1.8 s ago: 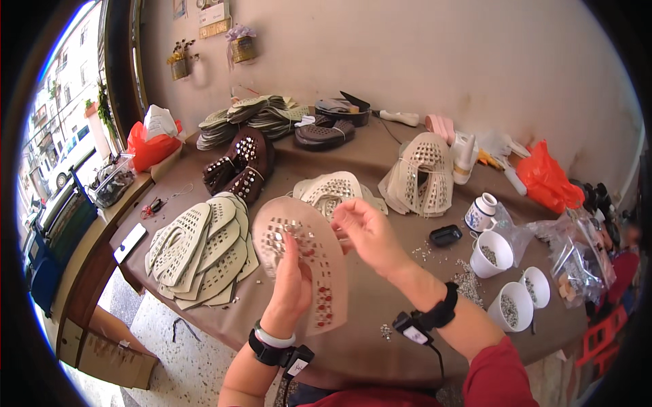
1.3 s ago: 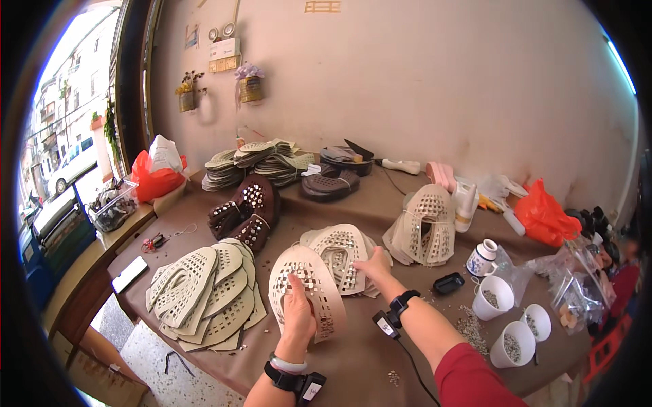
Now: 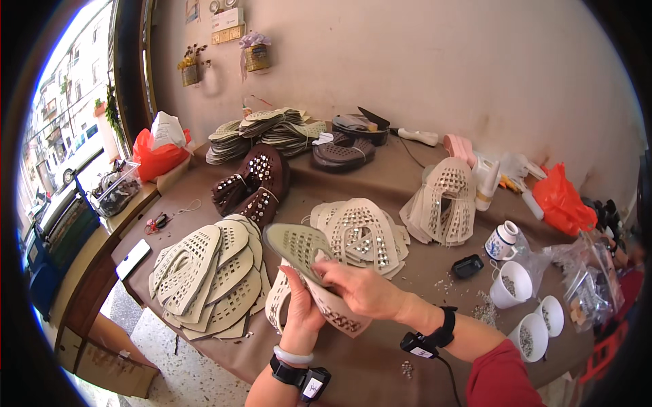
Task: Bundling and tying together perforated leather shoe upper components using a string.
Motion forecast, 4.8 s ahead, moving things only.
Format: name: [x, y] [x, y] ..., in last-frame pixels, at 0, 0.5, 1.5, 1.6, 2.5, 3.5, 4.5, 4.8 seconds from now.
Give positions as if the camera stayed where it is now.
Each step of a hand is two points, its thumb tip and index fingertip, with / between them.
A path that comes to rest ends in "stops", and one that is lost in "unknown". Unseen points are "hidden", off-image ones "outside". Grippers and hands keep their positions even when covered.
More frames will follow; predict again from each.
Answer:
stack of beige studded shoe uppers: [311, 277] [286, 297] [306, 281] [310, 283] [297, 281] [300, 280] [290, 280] [300, 281]
left hand: [280, 266]/[322, 255] [241, 296]/[294, 242] [270, 265]/[303, 251] [277, 264]/[306, 255] [269, 274]/[310, 245] [269, 276]/[304, 240] [255, 286]/[301, 244] [254, 281]/[312, 247]
right hand: [332, 286]/[325, 273] [382, 228]/[394, 212] [380, 224]/[396, 223] [373, 234]/[398, 221] [361, 224]/[356, 209] [381, 222]/[388, 215] [370, 228]/[374, 216] [357, 247]/[358, 235]

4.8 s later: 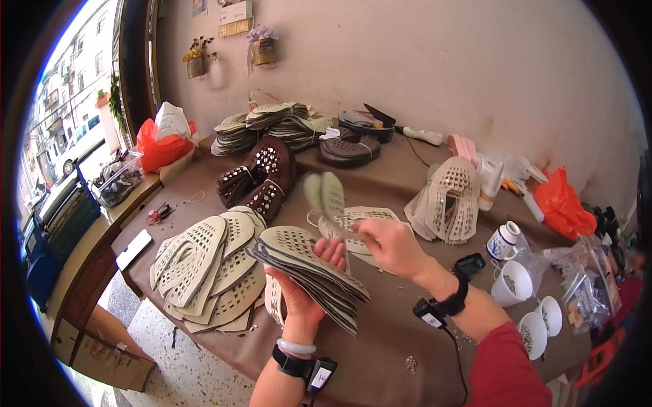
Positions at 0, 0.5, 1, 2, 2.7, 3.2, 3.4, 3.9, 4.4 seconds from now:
beige studded shoe upper: [365, 224] [365, 224] [361, 228] [366, 249] [324, 261] hidden hidden hidden hidden
beige studded shoe upper: hidden hidden hidden [385, 240] [385, 240] [385, 240] [370, 232] [385, 233] [300, 259]
left hand: [263, 271]/[321, 239] [243, 279]/[299, 249] [246, 278]/[306, 246] [257, 272]/[303, 250] [251, 279]/[304, 242] [247, 278]/[307, 243] [249, 273]/[312, 240] [255, 274]/[321, 242] [264, 275]/[327, 246]
right hand: [367, 240]/[368, 228] [374, 255]/[380, 253] [366, 252]/[375, 238] [368, 239]/[357, 235] [332, 225]/[326, 228] [375, 237]/[389, 210] [376, 237]/[389, 220] [369, 212]/[365, 206] [342, 229]/[337, 227]

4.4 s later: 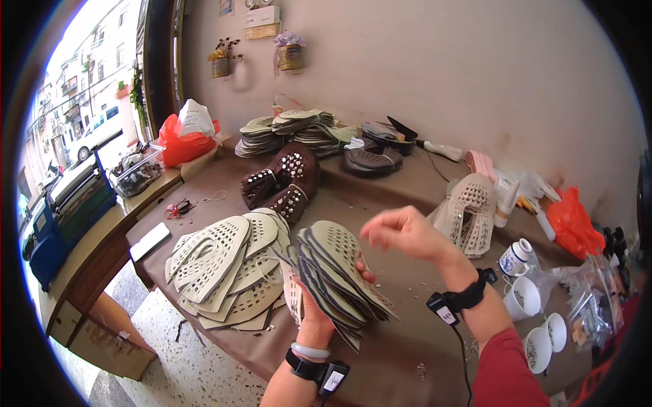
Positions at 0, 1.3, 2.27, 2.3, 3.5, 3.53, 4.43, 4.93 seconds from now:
stack of beige studded shoe uppers: [334, 277] [280, 318] [458, 323] [462, 325] [395, 298] [394, 298] [377, 297] [374, 308]
white string loop: hidden [348, 238] [527, 358] [524, 357] [434, 323] [435, 320] [427, 321] [423, 321]
left hand: [290, 275]/[352, 252] [232, 308]/[284, 278] [507, 357]/[495, 341] [511, 356]/[500, 341] [414, 285]/[417, 279] [415, 297]/[414, 285] [440, 316]/[407, 294] [422, 342]/[415, 333]
right hand: [370, 236]/[364, 234] [341, 231]/[348, 229] [515, 373]/[532, 327] [507, 374]/[527, 327] [408, 340]/[412, 293] [409, 339]/[411, 293] [410, 328]/[409, 305] [400, 323]/[402, 313]

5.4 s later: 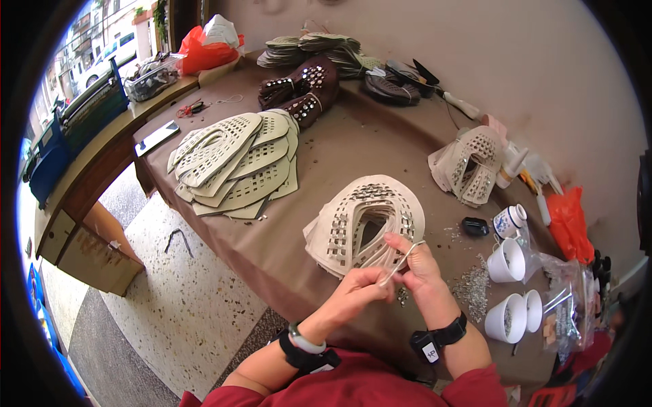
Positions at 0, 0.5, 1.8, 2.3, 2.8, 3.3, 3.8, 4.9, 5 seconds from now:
stack of beige studded shoe uppers: [367, 222] [369, 235] [352, 265] [366, 280] [369, 285] [363, 291] [351, 293] [348, 289] [346, 290]
white string loop: [403, 259] [366, 240] [389, 200] [396, 229] [390, 242] [409, 247] [392, 221] [366, 243] [368, 244]
left hand: [389, 287]/[384, 291] [312, 223]/[304, 234] [407, 180]/[409, 154] [367, 258]/[420, 201] [363, 274]/[427, 236] [355, 278]/[400, 246] [362, 274]/[381, 248] [354, 246]/[350, 235] [358, 250]/[356, 238]
right hand: [388, 236]/[390, 226] [411, 253]/[399, 243] [382, 308]/[383, 271] [397, 298]/[392, 260] [399, 240]/[388, 209] [427, 242]/[445, 246] [384, 233]/[392, 188] [346, 266]/[344, 231] [349, 265]/[348, 231]

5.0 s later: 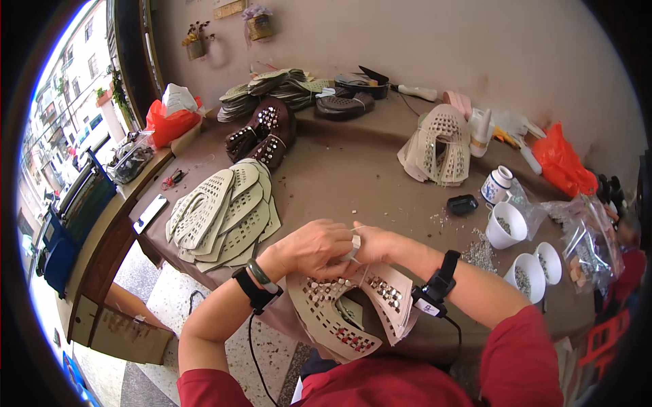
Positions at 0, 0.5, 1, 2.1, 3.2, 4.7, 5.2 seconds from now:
stack of beige studded shoe uppers: [348, 303] [352, 307] [351, 314] [380, 316] [379, 352] [380, 311] [386, 320]
white string loop: [356, 256] [359, 270] [348, 279] [371, 255] [387, 330] [368, 274] [368, 263]
left hand: [345, 264]/[339, 254] [349, 273]/[340, 259] [329, 279]/[308, 250] [324, 321]/[351, 253] [321, 340]/[356, 333] [311, 283]/[288, 291] [302, 268]/[280, 276]
right hand: [345, 280]/[338, 250] [346, 287]/[339, 272] [363, 319]/[350, 280] [416, 341]/[410, 323] [419, 358]/[400, 359] [419, 310]/[410, 301] [418, 311]/[421, 298]

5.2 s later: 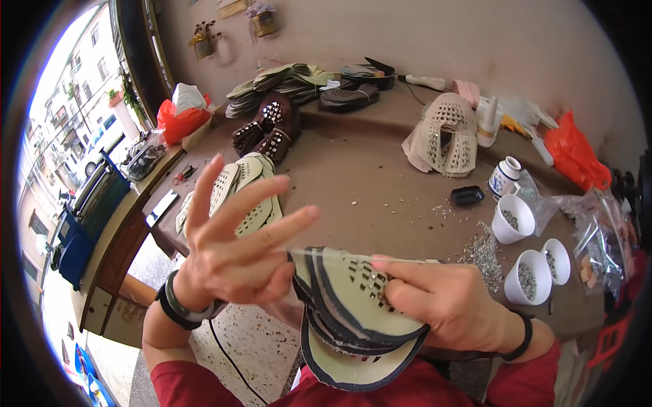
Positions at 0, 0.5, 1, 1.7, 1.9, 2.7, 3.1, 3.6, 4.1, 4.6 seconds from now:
stack of beige studded shoe uppers: [359, 313] [386, 233] [369, 240] [352, 253] [348, 249] [374, 226] [383, 253] [359, 273] [354, 271] [353, 287]
white string loop: [341, 255] [348, 253] [350, 247] [333, 250] [333, 249] [350, 252] [331, 274] [374, 250] [372, 274] [368, 288]
left hand: [276, 257]/[259, 264] [318, 267]/[283, 263] [325, 239]/[309, 247] [327, 245]/[313, 252] [327, 250]/[310, 253] [322, 261]/[299, 252] [311, 286]/[316, 244] [341, 267]/[346, 243] [338, 281]/[346, 267] [337, 288]/[341, 279]
right hand: [393, 306]/[395, 294] [418, 251]/[426, 171] [391, 244]/[388, 190] [358, 246]/[382, 223] [354, 246]/[384, 225] [401, 219]/[395, 181] [409, 275]/[419, 217] [415, 331]/[407, 291] [388, 356]/[372, 290] [375, 302]/[372, 287]

